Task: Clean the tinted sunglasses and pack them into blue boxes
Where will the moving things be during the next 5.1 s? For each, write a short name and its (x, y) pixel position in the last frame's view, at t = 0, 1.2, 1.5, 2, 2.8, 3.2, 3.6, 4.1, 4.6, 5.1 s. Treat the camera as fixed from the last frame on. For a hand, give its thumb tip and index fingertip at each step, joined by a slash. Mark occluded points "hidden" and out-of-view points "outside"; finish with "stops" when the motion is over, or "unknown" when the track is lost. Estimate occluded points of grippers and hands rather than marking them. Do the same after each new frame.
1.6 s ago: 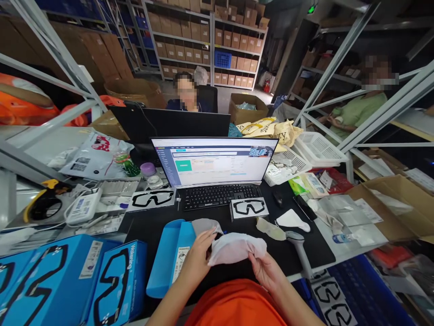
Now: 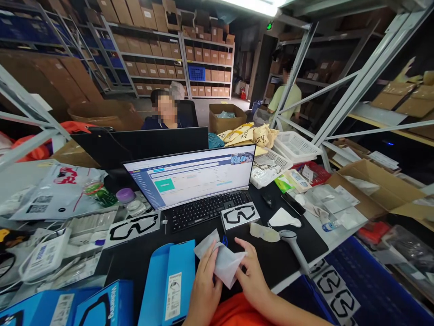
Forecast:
grey drawstring pouch: (207, 244) (229, 253) (228, 253) (224, 250) (225, 255) (227, 256) (225, 254) (228, 250) (242, 259) (241, 252)
left hand: (214, 270)/(219, 246) (226, 291)/(221, 273) (226, 281)/(230, 287) (212, 278)/(211, 294) (204, 282)/(204, 296) (202, 282)/(202, 297) (205, 284)/(205, 301) (192, 297)/(190, 316) (220, 311)/outside (219, 301)/(222, 310)
right hand: (235, 265)/(229, 268) (232, 266)/(232, 273) (232, 266)/(232, 272) (240, 257)/(237, 262) (240, 245)/(241, 247) (243, 249)/(241, 242) (235, 254)/(239, 253) (265, 225)/(269, 231) (257, 235)/(259, 235) (239, 252)/(236, 231)

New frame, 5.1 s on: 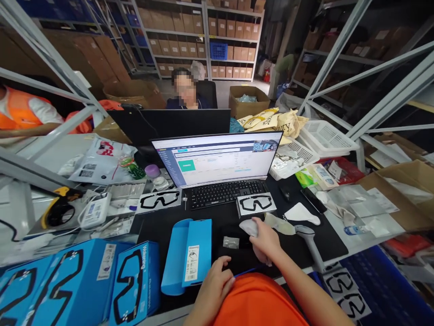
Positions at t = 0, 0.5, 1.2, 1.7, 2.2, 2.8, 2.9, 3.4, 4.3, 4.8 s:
grey drawstring pouch: (255, 237) (248, 252) (230, 251) (230, 251) (240, 253) (242, 249) stops
yellow tinted lens: (279, 224) (279, 224) (279, 224) (279, 224) (279, 224) (272, 228) (271, 229) (268, 255) (246, 255) (247, 252)
translucent lens sleeve: (279, 224) (279, 224) (279, 224) (279, 224) (279, 224) (271, 228) (270, 228) (262, 256) (244, 254) (247, 251)
left hand: (232, 276)/(234, 284) (240, 245)/(246, 245) (226, 262)/(231, 264) (224, 265)/(229, 262) (228, 271)/(234, 266) (229, 269)/(230, 257) (230, 268)/(233, 258) (252, 274)/(242, 236) (233, 258)/(234, 243) (228, 256)/(225, 242)
right hand: (253, 237)/(251, 218) (242, 260)/(239, 230) (236, 251)/(228, 242) (235, 265)/(223, 247) (276, 236)/(272, 222) (275, 234)/(273, 224) (276, 234)/(273, 226) (253, 259)/(261, 252) (260, 261)/(250, 241) (265, 262)/(259, 240)

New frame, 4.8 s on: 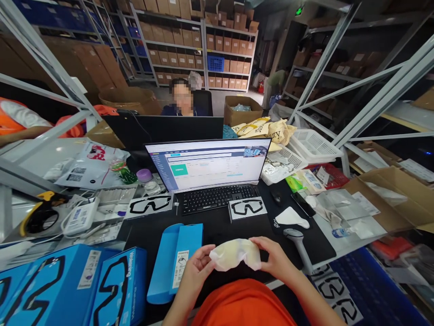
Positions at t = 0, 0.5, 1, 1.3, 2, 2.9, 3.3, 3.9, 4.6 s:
yellow tinted lens: (235, 254) (231, 252) (227, 259) (228, 260) (229, 254) (255, 233) (245, 241) (235, 242) (233, 243)
translucent lens sleeve: (235, 254) (230, 252) (225, 260) (226, 261) (224, 255) (227, 226) (218, 225) stops
white cleaning cloth: (291, 217) (291, 217) (291, 217) (291, 217) (291, 217) (291, 217) (291, 217) (297, 216) (267, 229)
left hand: (216, 258)/(214, 246) (208, 238)/(208, 243) (205, 245)/(207, 251) (207, 240)/(206, 256) (212, 236)/(210, 244) (221, 221)/(219, 213) (236, 247)/(242, 228) (225, 249)/(226, 237) (224, 253)/(224, 234)
right hand: (253, 264)/(247, 242) (246, 272)/(240, 243) (237, 280)/(231, 253) (237, 279)/(236, 253) (242, 270)/(238, 239) (269, 241)/(265, 229) (255, 245)/(246, 233) (272, 216)/(272, 212) (276, 224)/(272, 222)

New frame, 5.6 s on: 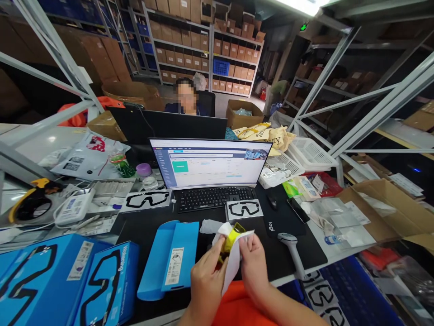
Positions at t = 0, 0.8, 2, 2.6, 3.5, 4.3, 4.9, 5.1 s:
yellow tinted lens: (231, 240) (224, 231) (225, 272) (220, 272) (220, 267) (221, 273) (219, 266) (221, 263)
white cleaning cloth: (234, 251) (227, 249) (238, 287) (234, 301) (221, 284) (229, 279) (230, 285) (235, 284)
left hand: (224, 254)/(224, 238) (219, 249)/(218, 233) (214, 269)/(222, 269) (213, 271)/(225, 267) (210, 268)/(220, 263) (212, 266)/(221, 265) (205, 264)/(219, 256) (204, 260)/(219, 252)
right hand: (238, 241)/(248, 253) (234, 227)/(249, 236) (232, 278)/(247, 271) (222, 299)/(243, 277) (222, 291)/(237, 277) (223, 267)/(239, 265) (227, 294)/(246, 268) (237, 285)/(255, 265)

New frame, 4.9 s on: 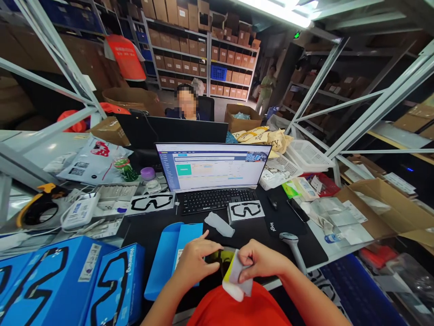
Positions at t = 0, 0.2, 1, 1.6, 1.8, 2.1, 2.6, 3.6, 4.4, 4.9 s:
yellow tinted lens: (226, 262) (228, 259) (231, 234) (227, 230) (230, 234) (240, 238) (236, 229) (237, 240) (236, 229) (238, 228)
white cleaning cloth: (238, 277) (242, 276) (241, 244) (243, 245) (244, 248) (239, 251) (235, 245) stops
left hand: (212, 260)/(225, 252) (211, 257)/(225, 249) (210, 238)/(210, 230) (231, 248)/(227, 250) (235, 249)/(231, 251) (239, 254)/(237, 253) (240, 252)/(234, 249) (232, 253)/(237, 244) (227, 249)/(232, 248) (232, 246)/(236, 247)
right hand: (235, 287)/(251, 263) (244, 278)/(260, 260) (239, 250)/(255, 259) (254, 255)/(263, 260) (262, 250)/(266, 255) (244, 253)/(259, 262) (236, 232)/(252, 242) (241, 230)/(254, 242) (246, 224)/(255, 239) (246, 226)/(255, 240)

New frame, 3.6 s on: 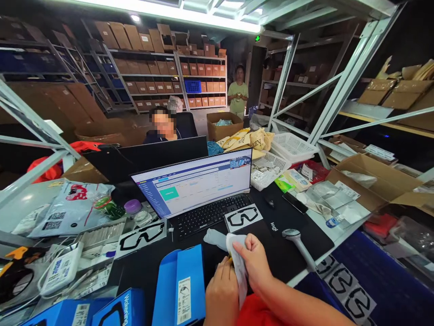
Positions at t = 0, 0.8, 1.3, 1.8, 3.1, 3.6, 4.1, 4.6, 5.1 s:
yellow tinted lens: (232, 258) (229, 246) (231, 244) (233, 253) (271, 241) (265, 248) (254, 247) (250, 256) (247, 258)
translucent lens sleeve: (216, 238) (216, 238) (216, 238) (216, 238) hidden (219, 235) (236, 239) (234, 244) (239, 251)
white cleaning cloth: (238, 260) (236, 259) (237, 259) (259, 226) (280, 208) stops
right hand: (233, 247)/(250, 255) (237, 239)/(250, 252) (237, 241)/(250, 252) (257, 209)/(263, 216) (287, 255)/(281, 232) (282, 261)/(274, 236) (271, 258)/(262, 238) (264, 262)/(250, 247) (259, 264)/(243, 246)

